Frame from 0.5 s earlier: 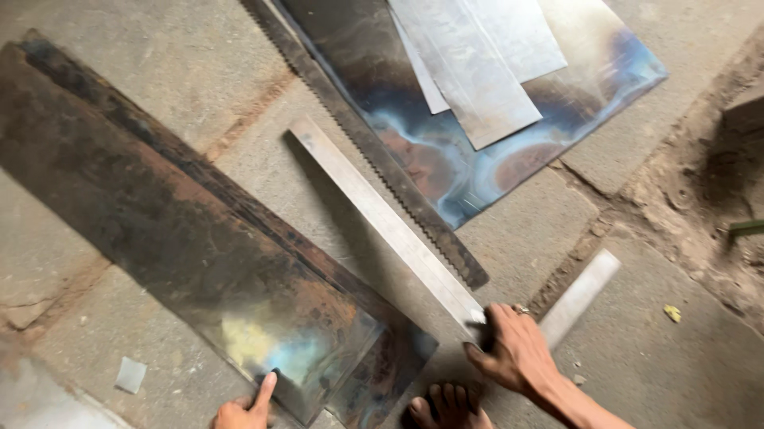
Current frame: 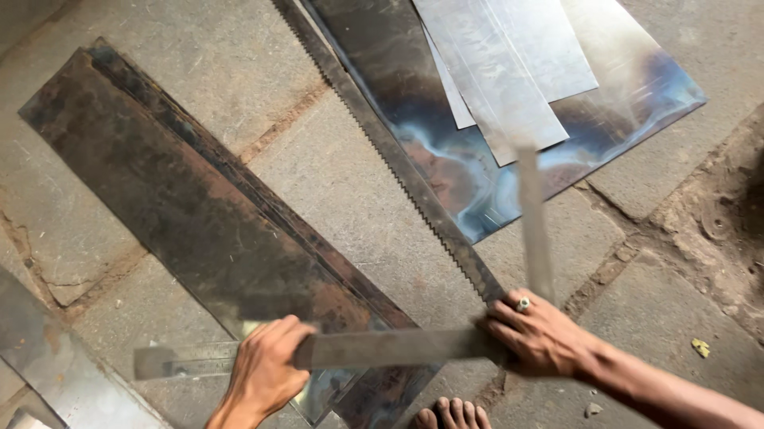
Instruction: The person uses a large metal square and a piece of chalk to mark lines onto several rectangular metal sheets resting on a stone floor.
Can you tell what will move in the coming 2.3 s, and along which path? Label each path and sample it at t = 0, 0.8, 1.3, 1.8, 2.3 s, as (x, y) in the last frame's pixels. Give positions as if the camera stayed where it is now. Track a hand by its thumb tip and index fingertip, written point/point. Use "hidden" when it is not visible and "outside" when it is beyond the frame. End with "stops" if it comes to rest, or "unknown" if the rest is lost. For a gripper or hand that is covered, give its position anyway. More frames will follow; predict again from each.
large L-shaped metal square: (400, 347) (382, 213) (387, 209) (377, 217) (375, 220)
long toothed saw blade: (382, 143) (324, 144) stops
small dark marking tool: (535, 302) (614, 242) (608, 217) (604, 236) (599, 231)
left hand: (301, 362)/(310, 314) (340, 252)/(324, 233) (348, 250)/(337, 230) (337, 256)/(325, 236) (337, 260)/(324, 241)
right hand: (499, 349)/(482, 325) (586, 225)/(604, 217) (595, 213)/(607, 205) (585, 229)/(599, 231) (577, 224)/(593, 227)

